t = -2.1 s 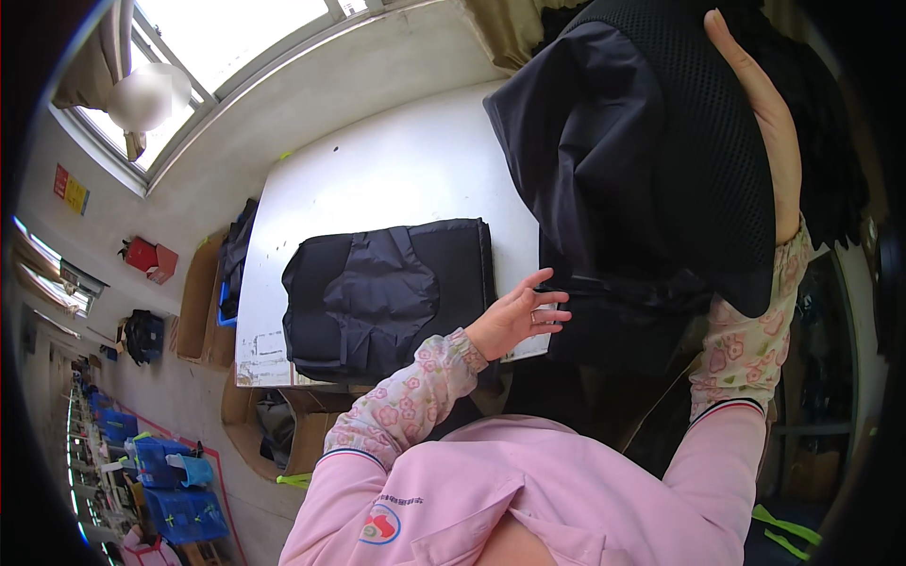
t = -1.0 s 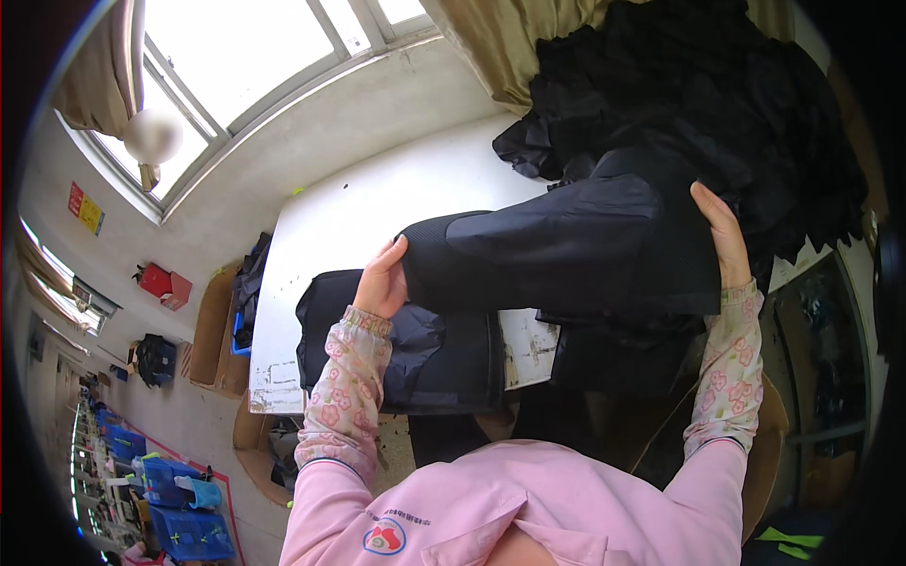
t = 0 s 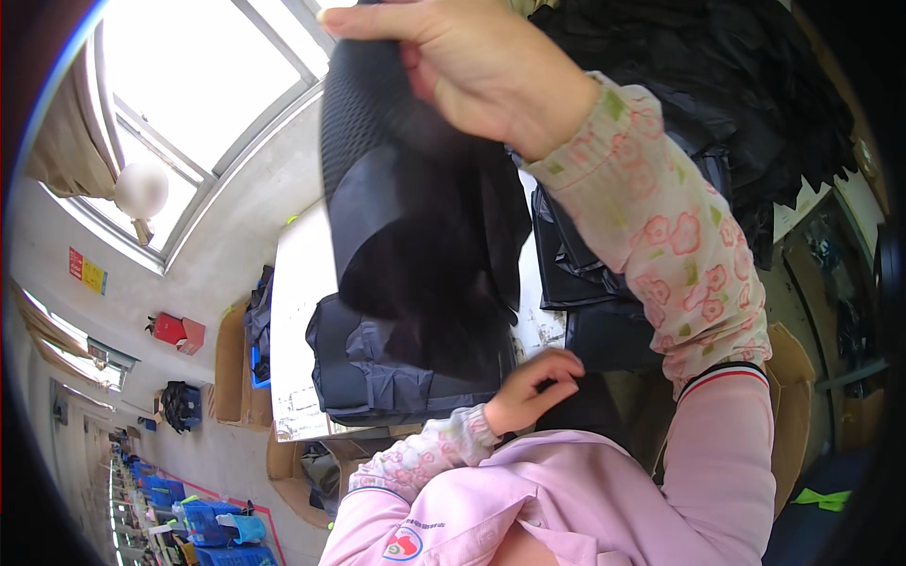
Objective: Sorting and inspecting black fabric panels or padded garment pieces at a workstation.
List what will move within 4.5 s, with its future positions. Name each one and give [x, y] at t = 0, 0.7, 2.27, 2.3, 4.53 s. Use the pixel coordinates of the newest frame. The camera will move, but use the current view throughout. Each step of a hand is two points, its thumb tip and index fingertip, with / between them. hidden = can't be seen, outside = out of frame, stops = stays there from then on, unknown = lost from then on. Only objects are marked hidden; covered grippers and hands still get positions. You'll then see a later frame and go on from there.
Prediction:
black padded fabric panel: [422, 212] [469, 192] [411, 337] [413, 334] [385, 338]
black padded fabric panel: [698, 182] [698, 182] [698, 182] [698, 182] [534, 294]
left hand: [571, 387]/[575, 367] [441, 226]/[426, 216] [374, 339]/[351, 315] [403, 336]/[382, 309] [512, 313]/[509, 276]
right hand: [341, 6]/[349, 9] [504, 69]/[513, 59] [484, 343]/[499, 309] [485, 343]/[501, 309] [576, 218]/[568, 218]

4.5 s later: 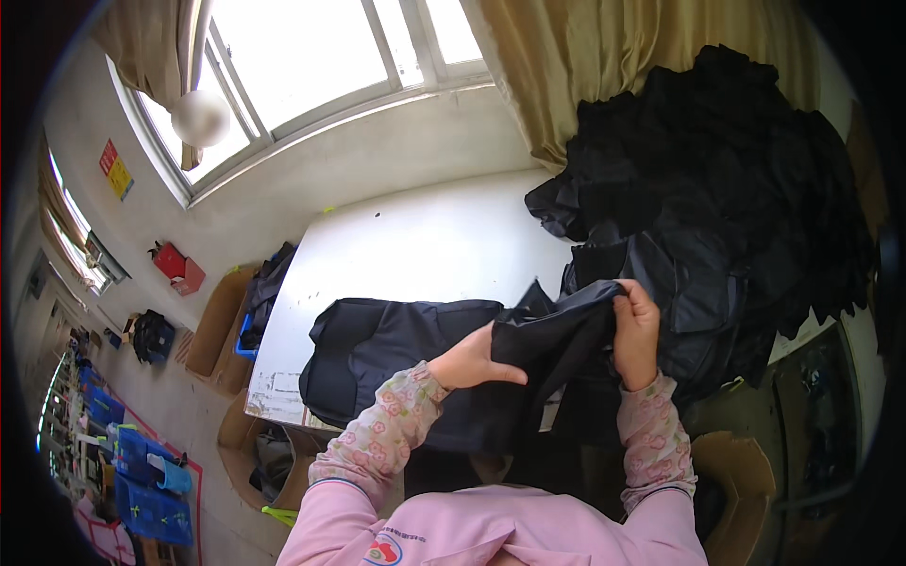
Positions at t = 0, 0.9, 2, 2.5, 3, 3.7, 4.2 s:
black padded fabric panel: [552, 354] [541, 380] [586, 286] [546, 301] [539, 362] [421, 323] [474, 301]
left hand: [527, 365]/[532, 333] [539, 343]/[557, 321] [495, 456]/[528, 419] [507, 334]/[536, 329] [406, 320]/[437, 325] [445, 315]/[458, 314] [370, 344]/[384, 344]
right hand: [607, 298]/[600, 296] [560, 343]/[570, 311] [711, 197]/[694, 196] [636, 244]/[622, 247] [641, 286]/[650, 298] [360, 169]/[396, 119] [476, 115]/[464, 105]

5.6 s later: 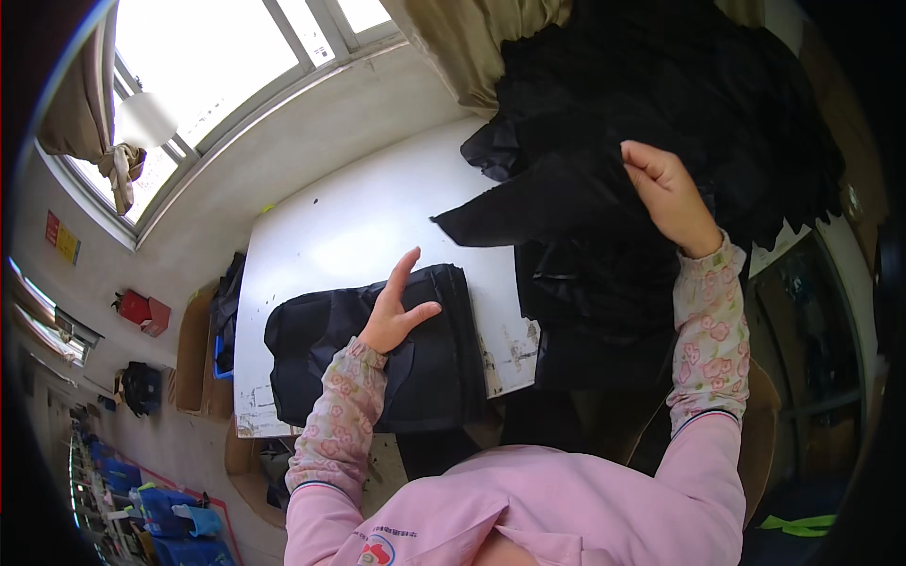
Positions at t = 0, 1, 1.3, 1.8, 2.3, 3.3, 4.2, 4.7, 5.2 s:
black padded fabric panel: [573, 205] [459, 291] [515, 333] [510, 344] [498, 343] [518, 225] [553, 255] [523, 320] [551, 278]
left hand: [439, 309]/[418, 253] [432, 251]/[435, 235] [476, 350]/[484, 305] [458, 315]/[476, 285] [399, 247]/[408, 255] [499, 290]/[523, 279] [464, 355]/[453, 288] [389, 300]/[430, 290] [522, 245]/[523, 165]
right hand: [617, 170]/[605, 164] [484, 293]/[479, 267] [555, 207]/[552, 194] [561, 218]/[563, 190] [535, 283]/[539, 269] [608, 153]/[594, 149] [657, 171]/[651, 174] [642, 198]/[647, 195] [553, 216]/[548, 192]

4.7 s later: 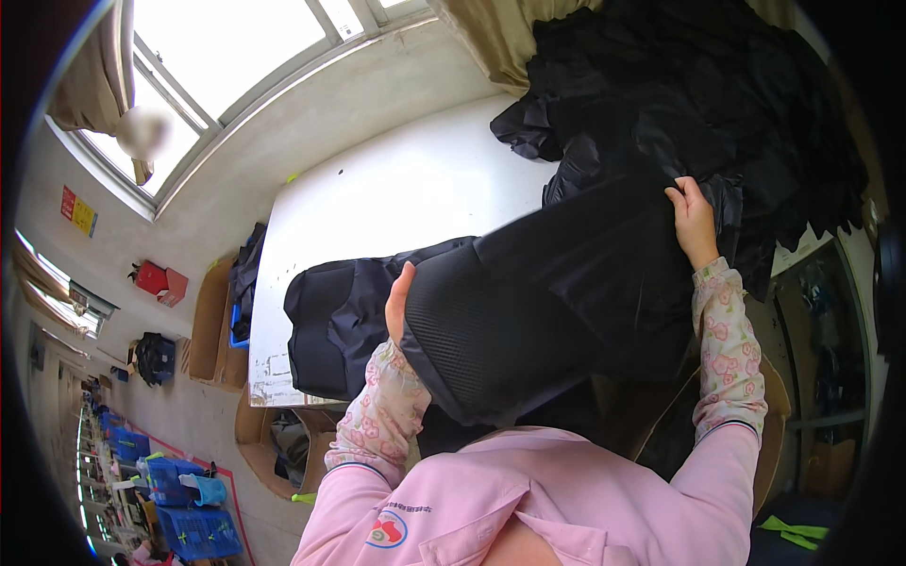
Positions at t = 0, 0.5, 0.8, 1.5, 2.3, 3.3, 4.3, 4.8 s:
black padded fabric panel: [552, 297] [595, 256] [552, 221] [595, 201] [621, 191] [386, 323] [399, 313] [399, 313]
black padded fabric panel: [682, 248] [682, 248] [682, 248] [682, 248] [682, 248] [682, 248] [679, 233] [653, 267]
left hand: [416, 269]/[460, 261] [562, 217]/[567, 137] [520, 148]/[496, 125] [506, 146]/[476, 118] [442, 186]/[443, 194] [309, 337]/[283, 317] [475, 366]/[473, 321] [549, 298]/[517, 228]
right hand: [674, 185]/[679, 183] [594, 190]/[589, 166] [675, 186]/[679, 179] [695, 132]/[680, 126] [584, 73]/[568, 84] [480, 340]/[482, 316] [623, 271]/[626, 268] [628, 226]/[623, 219]

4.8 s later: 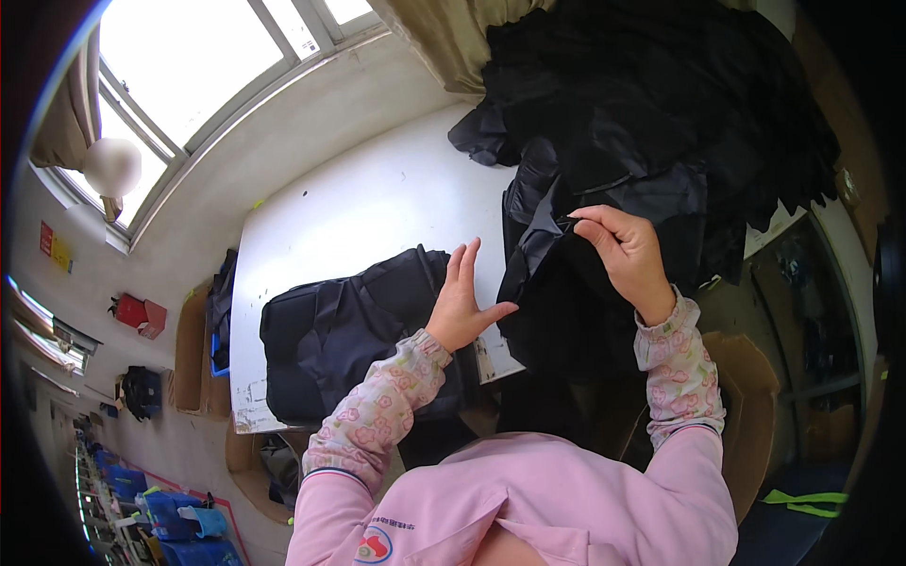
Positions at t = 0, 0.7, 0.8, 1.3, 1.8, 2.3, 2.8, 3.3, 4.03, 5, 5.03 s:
black padded fabric panel: [580, 276] [550, 296] [541, 295] [523, 291] [591, 279] [564, 298] [555, 275] [588, 297] [500, 316] [475, 233] [473, 246]
left hand: [512, 303]/[473, 238] [474, 242]/[490, 248] [462, 234]/[480, 241] [448, 223]/[472, 223] [535, 378]/[555, 245] [564, 328]/[565, 276] [483, 219]/[491, 191] [515, 289]/[532, 304] [424, 216]/[458, 237] [504, 289]/[525, 283] [502, 290]/[522, 283]
right hand: [580, 227]/[575, 220] [592, 216]/[593, 199] [582, 237]/[582, 227] [554, 361]/[561, 274] [629, 197]/[617, 156] [569, 190]/[560, 171] [475, 338]/[502, 260] [631, 185]/[626, 166] [565, 260]/[563, 243] [598, 137]/[578, 135] [581, 157]/[567, 155]

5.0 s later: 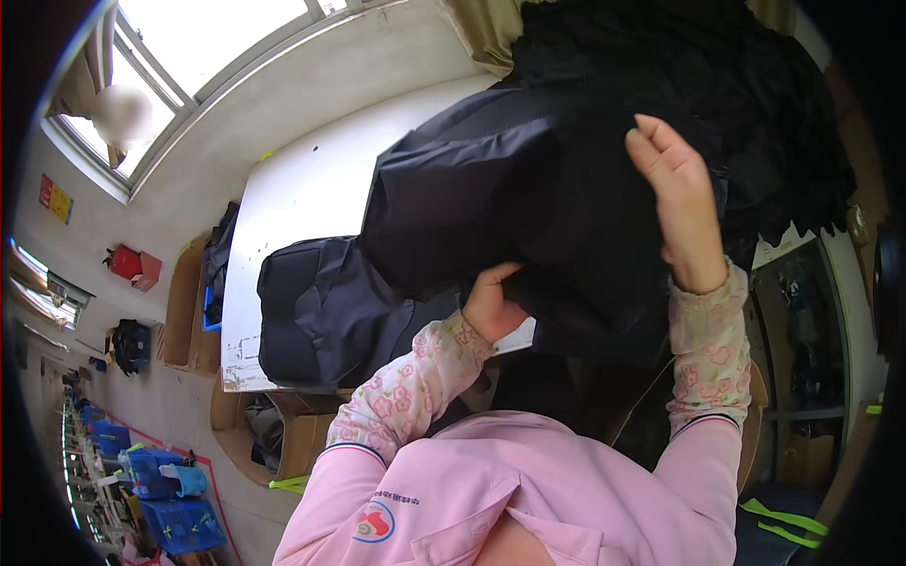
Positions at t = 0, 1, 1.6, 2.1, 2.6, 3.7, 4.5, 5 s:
black padded fabric panel: [517, 205] [439, 186] [398, 185] [429, 129] [450, 148] [463, 161] [368, 302] [366, 299]
left hand: [522, 262]/[543, 257] [527, 272]/[542, 277] [533, 354]/[543, 349] [454, 224]/[453, 200] [480, 216]/[476, 185] [305, 255]/[320, 246] [457, 366]/[450, 314] [456, 367]/[450, 315]
right hand: [629, 137]/[614, 133] outside outside outside [429, 10]/[437, 10] outside [453, 290]/[463, 277] [576, 292]/[587, 253]

